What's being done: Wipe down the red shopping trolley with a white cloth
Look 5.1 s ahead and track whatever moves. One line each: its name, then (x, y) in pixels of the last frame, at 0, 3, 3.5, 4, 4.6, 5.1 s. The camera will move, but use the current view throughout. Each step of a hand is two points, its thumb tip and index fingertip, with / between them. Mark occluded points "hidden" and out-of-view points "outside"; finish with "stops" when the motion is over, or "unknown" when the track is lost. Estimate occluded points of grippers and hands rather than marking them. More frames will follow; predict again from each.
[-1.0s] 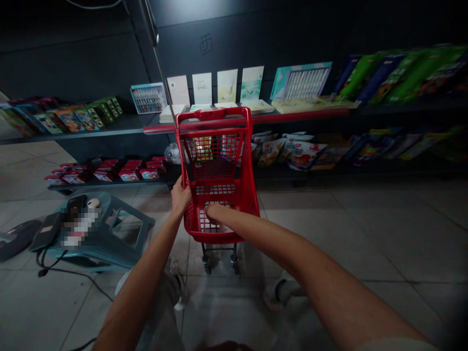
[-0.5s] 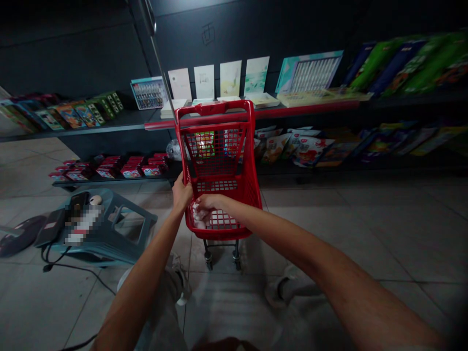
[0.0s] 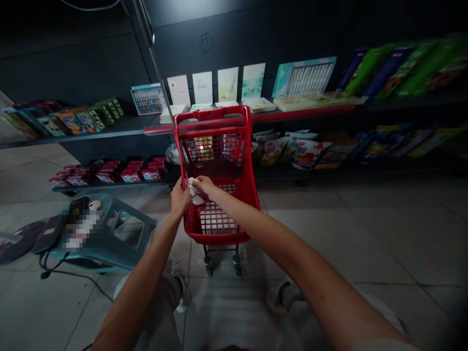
white cloth: (195, 191) hidden (200, 229) (217, 229) (235, 229) hidden
left hand: (189, 188)/(187, 176) (189, 190)/(187, 177) (190, 189)/(188, 176) (190, 188)/(190, 177) (189, 189)/(190, 178) (204, 202)/(203, 199)

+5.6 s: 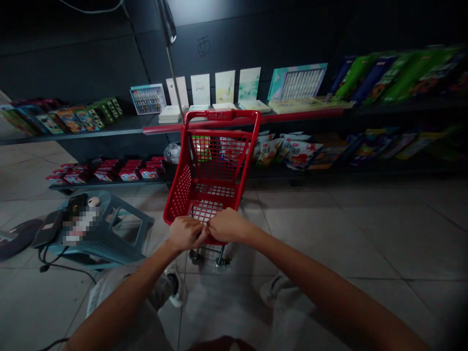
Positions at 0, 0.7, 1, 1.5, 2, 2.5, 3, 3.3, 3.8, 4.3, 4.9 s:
red shopping trolley: (212, 180) (218, 184) (221, 181) (222, 178) (225, 179) (229, 177) (228, 174) (226, 174) (228, 172) stops
white cloth: hidden (238, 185) (233, 185) (192, 204) (247, 176) (219, 191) (224, 177) (244, 160) (281, 150) (224, 189) (238, 180)
left hand: (205, 228)/(199, 236) (186, 214)/(183, 223) (194, 215)/(193, 214) (198, 214)/(191, 220) (196, 211)/(188, 221) (198, 209)/(189, 218) (198, 202)/(190, 210) (197, 199)/(188, 207) (201, 196)/(197, 204) (203, 191)/(198, 201) (201, 192)/(197, 201)
right hand: (206, 228)/(213, 229) (241, 190)/(242, 184) (233, 184)/(237, 181) (200, 211)/(196, 212) (243, 180)/(250, 176) (223, 193)/(226, 193) (228, 176)/(223, 174) (247, 168)/(239, 162) (275, 164)/(277, 153) (220, 196)/(220, 189) (241, 190)/(236, 188)

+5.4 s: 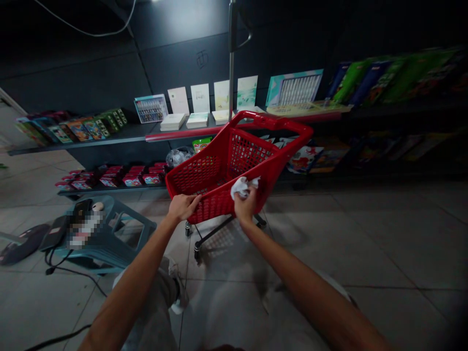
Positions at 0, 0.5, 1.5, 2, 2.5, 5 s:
white cloth: (244, 187) (207, 209) (243, 202) (251, 197) (260, 191) hidden
left hand: (201, 196)/(197, 206) (199, 196)/(196, 204) (200, 197)/(196, 204) (199, 197)/(196, 204) (197, 196)/(193, 206) (197, 192)/(191, 199)
right hand: (237, 193)/(243, 185) (215, 213)/(209, 210) (241, 202)/(247, 200) unknown

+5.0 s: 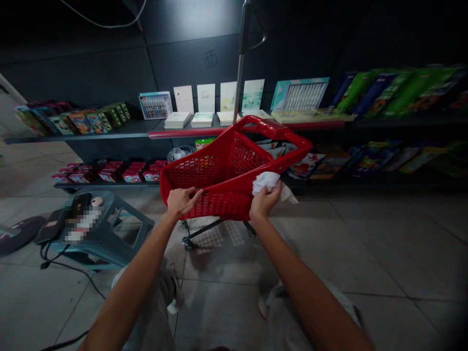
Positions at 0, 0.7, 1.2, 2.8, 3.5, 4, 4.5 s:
red shopping trolley: (224, 177) (216, 183) (209, 183) (206, 181) (209, 180) (211, 184) (210, 184)
white cloth: hidden (252, 178) (223, 196) (257, 148) (228, 166) (209, 182) (261, 156)
left hand: (201, 191)/(193, 198) (183, 184)/(185, 187) (210, 194)/(214, 196) (182, 205)/(195, 203) (170, 194)/(183, 201) (172, 192)/(184, 199) (167, 191)/(178, 201)

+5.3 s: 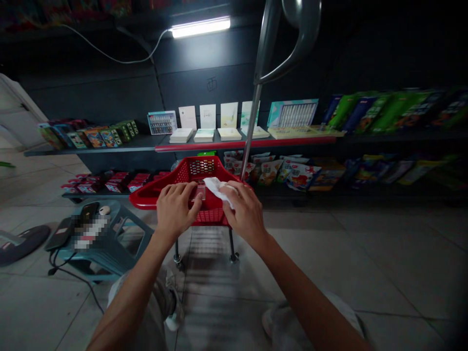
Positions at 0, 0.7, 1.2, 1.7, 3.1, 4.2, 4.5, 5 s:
red shopping trolley: (199, 192) (196, 192) (192, 194) (192, 193) (199, 195) (199, 193) (201, 190) (208, 187)
white cloth: (218, 189) (248, 101) (227, 164) (207, 189) (220, 195) (239, 188) (201, 195) (231, 189)
left hand: (202, 195)/(199, 186) (179, 191)/(185, 185) (171, 191)/(179, 184) (155, 194)/(166, 186) (158, 188)/(153, 195) (161, 183)/(159, 190) (162, 180)/(161, 187) (170, 174)/(169, 181)
right hand: (225, 201)/(216, 192) (235, 109)/(239, 87) (227, 166)/(228, 153) (206, 193)/(208, 185) (218, 201)/(216, 198) (233, 195)/(232, 182) (199, 208)/(189, 194) (230, 198)/(228, 187)

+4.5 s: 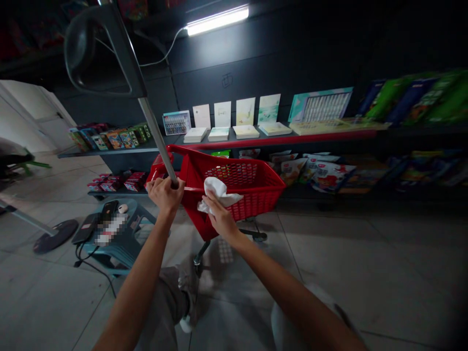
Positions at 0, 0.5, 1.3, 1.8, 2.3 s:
red shopping trolley: (218, 190) (225, 187) (230, 183) stops
white cloth: (217, 195) (250, 189) (233, 190) (205, 213) (213, 218)
left hand: (178, 179)/(176, 187) (185, 173)/(184, 180) (193, 171)/(192, 179) stops
right hand: (215, 209)/(205, 194) (249, 199)/(246, 187) (226, 196)/(229, 190) (207, 219)/(200, 217) (215, 222)/(210, 224)

